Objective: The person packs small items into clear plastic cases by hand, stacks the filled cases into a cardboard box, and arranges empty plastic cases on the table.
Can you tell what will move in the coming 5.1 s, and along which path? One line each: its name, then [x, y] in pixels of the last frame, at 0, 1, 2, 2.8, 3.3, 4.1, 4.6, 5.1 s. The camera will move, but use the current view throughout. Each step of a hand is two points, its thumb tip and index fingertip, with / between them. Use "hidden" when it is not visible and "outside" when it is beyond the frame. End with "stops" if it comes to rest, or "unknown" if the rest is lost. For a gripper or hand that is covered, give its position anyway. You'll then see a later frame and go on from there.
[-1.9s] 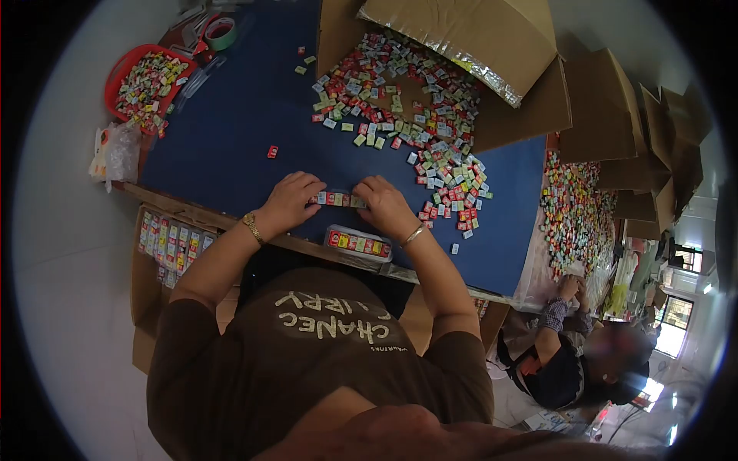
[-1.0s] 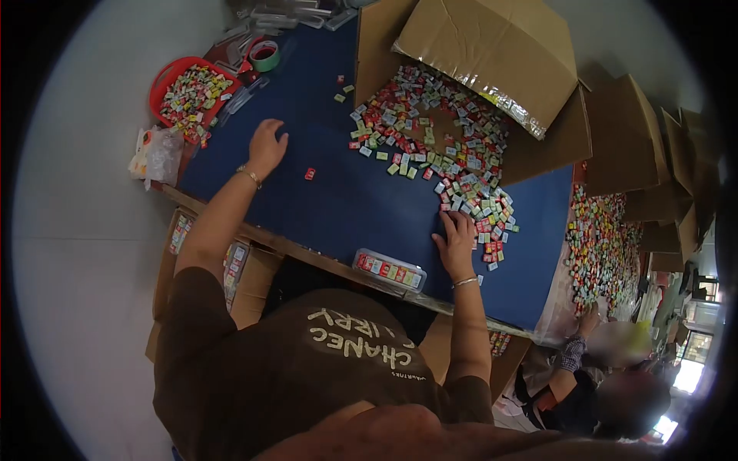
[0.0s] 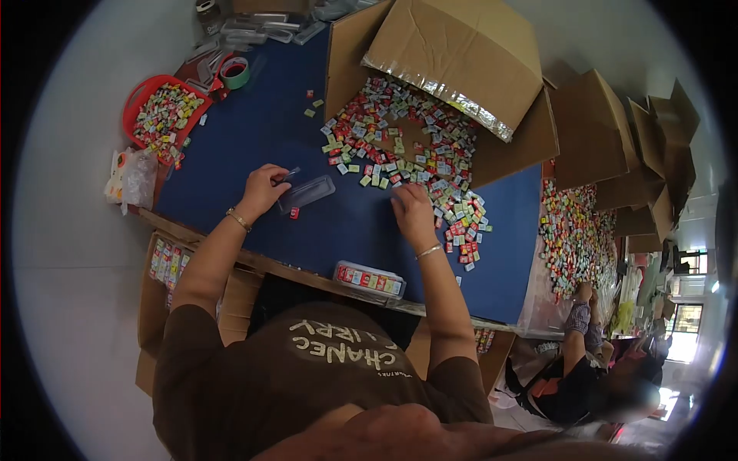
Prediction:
clear plastic case: [287, 176] [354, 241] stops
left hand: [288, 186]/[288, 172] [359, 215]/[363, 200] [353, 222]/[361, 206] [356, 173]/[362, 165] [341, 211]/[341, 202] [354, 224]/[361, 209] [337, 213]/[346, 200] [344, 221]/[352, 205]
right hand: [394, 200]/[396, 189] [386, 221]/[383, 210] [375, 219]/[376, 207] [386, 203]/[385, 191] [381, 229]/[384, 214] [378, 226]/[377, 210] [400, 220]/[399, 205] [390, 232]/[392, 213]

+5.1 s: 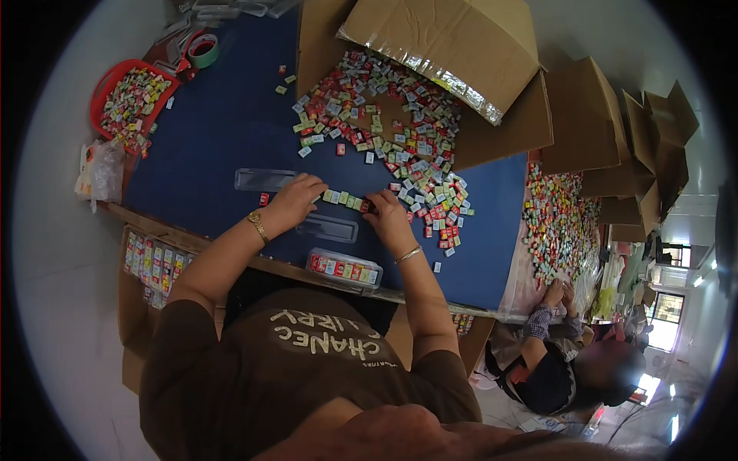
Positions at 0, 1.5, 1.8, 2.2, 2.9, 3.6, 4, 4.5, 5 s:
clear plastic case: [327, 227] [327, 227] [327, 227] [327, 227] [327, 227] [330, 220] [328, 221] [340, 270] [343, 269]
clear plastic case: [265, 180] [265, 180] [265, 180] [265, 180] [265, 180] [265, 180] [265, 180] [265, 180] [245, 178]
row of small colorful tiles: [344, 199] [346, 201] [345, 200] [343, 199] [332, 223] [330, 219] [328, 221] [340, 270] [343, 272]
left hand: [317, 206]/[325, 189] [302, 195]/[309, 181] [302, 196]/[307, 173] [317, 207]/[328, 183] [318, 230]/[329, 216] [306, 230]/[313, 214] [307, 230]/[316, 208] [318, 282]/[329, 260] [231, 179]/[238, 160]
right hand: [366, 217]/[368, 196] [363, 171]/[363, 158] [324, 191]/[320, 176] [368, 210]/[371, 190] [348, 229]/[344, 213] [353, 229]/[356, 219] [359, 233]/[354, 219] [370, 289]/[369, 275] [398, 241]/[401, 233]

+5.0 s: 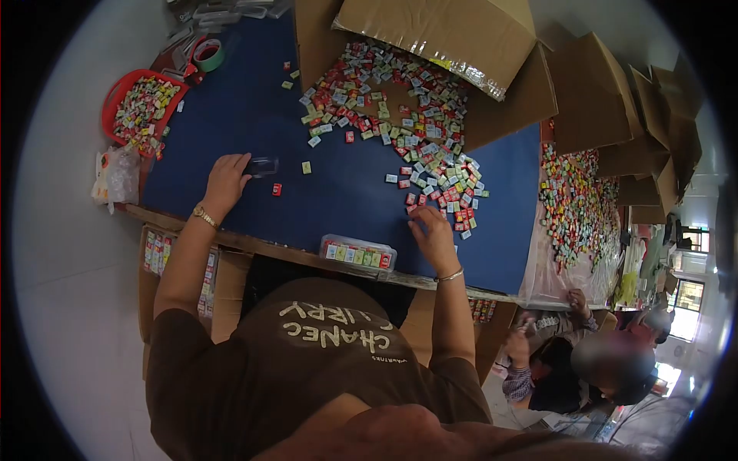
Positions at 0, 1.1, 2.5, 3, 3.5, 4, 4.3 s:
clear plastic case: [254, 167] [360, 212] stops
left hand: [243, 172]/[249, 153] [366, 183]/[370, 174] [364, 194]/[372, 177] [365, 198]/[375, 179] [377, 199]/[382, 186] [369, 194]/[373, 183] [373, 196]/[376, 185]
right hand: [411, 224]/[414, 216] [399, 191]/[401, 179] [407, 212]/[410, 196] [398, 202]/[401, 183] [404, 202]/[409, 186] [405, 199]/[410, 181] [425, 201]/[426, 183]

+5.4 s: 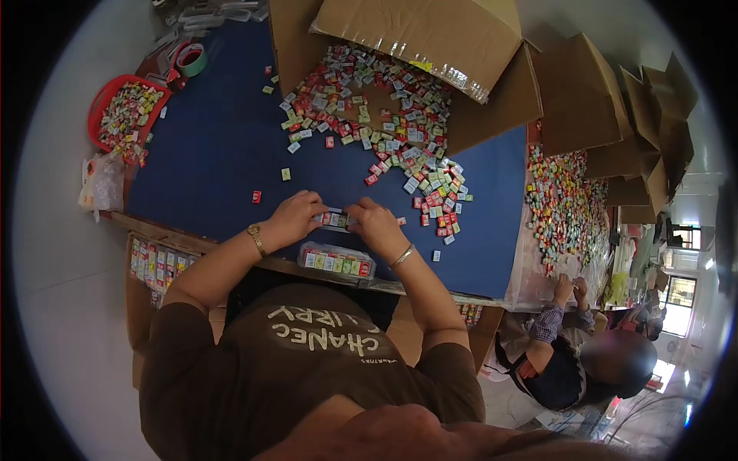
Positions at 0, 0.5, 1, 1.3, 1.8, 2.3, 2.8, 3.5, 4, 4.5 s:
clear plastic case: [334, 220] [330, 217] [330, 216] [336, 256] [344, 264] [342, 259] [345, 257] [343, 259] [186, 286] [178, 328]
row of small colorful tiles: [334, 219] [329, 217] [330, 216] [336, 256] [343, 266] hidden hidden hidden [183, 290] [176, 327]
left hand: [318, 224]/[325, 213] [307, 221]/[309, 212] [306, 225]/[313, 202] [309, 265]/[317, 239] [330, 275]/[341, 239] [327, 265]/[335, 247] [330, 257]/[334, 245] [325, 259]/[328, 251] [180, 299]/[168, 293] [180, 342]/[174, 339]
right hand: [353, 226]/[349, 212] [355, 221]/[354, 215] [356, 228]/[353, 211] [371, 273]/[368, 253] [350, 282]/[346, 245] [355, 258]/[351, 252] [356, 265]/[353, 252] [350, 268]/[342, 255] [234, 268]/[208, 246] [223, 286]/[214, 282]

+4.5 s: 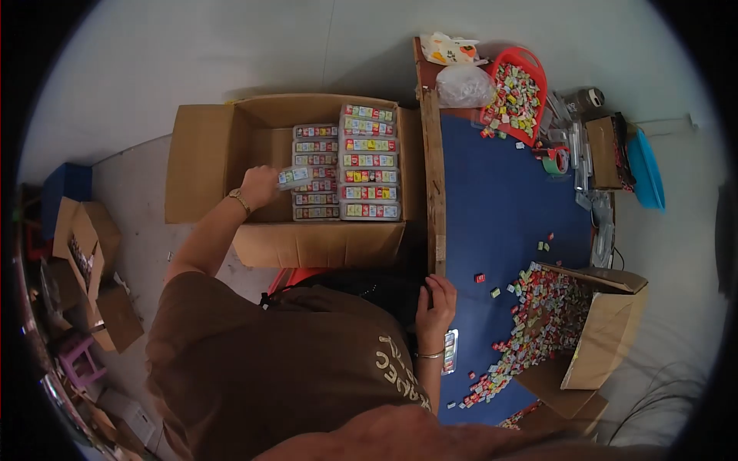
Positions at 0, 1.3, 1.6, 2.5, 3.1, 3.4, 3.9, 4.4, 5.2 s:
clear plastic case: [288, 179] [320, 214] [322, 213] [321, 211] hidden hidden hidden hidden hidden
row of small colorful tiles: [292, 177] [323, 214] [324, 212] [323, 212] hidden hidden hidden hidden hidden
left hand: [274, 186]/[274, 175] [314, 214]/[313, 207] [313, 213]/[315, 203] [314, 215]/[317, 200] [312, 157]/[317, 145] [455, 297]/[466, 292] [436, 347]/[457, 344] [499, 192]/[505, 181] [478, 119]/[488, 109]
right hand: [425, 287]/[430, 279] [433, 286]/[434, 280] [434, 288]/[434, 283] [441, 299]/[442, 294] [457, 351]/[471, 345] [444, 361]/[468, 354] [444, 365]/[461, 362] [462, 372]/[462, 372] [463, 373]/[462, 375]

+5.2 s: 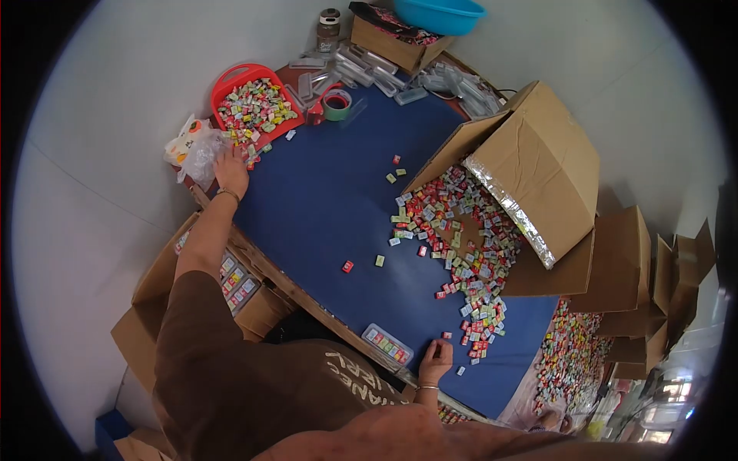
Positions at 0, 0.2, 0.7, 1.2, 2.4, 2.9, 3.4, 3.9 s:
bunch of empty clear plastic cases: [375, 69] [375, 69] [375, 69] [360, 68] [337, 182] stops
empty clear plastic case: hidden hidden hidden hidden hidden [352, 307] [357, 349] [342, 321]
empty clear plastic case: hidden hidden hidden hidden hidden [356, 306] [361, 345] [394, 339]
left hand: [238, 162]/[236, 148] [238, 163]/[238, 153] [338, 204]/[334, 203] [322, 182]/[321, 179] [316, 173]/[316, 173] [355, 326]/[359, 291] [351, 367]/[364, 351] [346, 334]/[350, 320]
right hand: [435, 341]/[436, 343] [434, 342]/[435, 343] [380, 201]/[381, 197] [360, 69]/[373, 56] [356, 194]/[355, 176] [374, 287]/[371, 269] [362, 343]/[366, 324] [395, 338]/[394, 335]

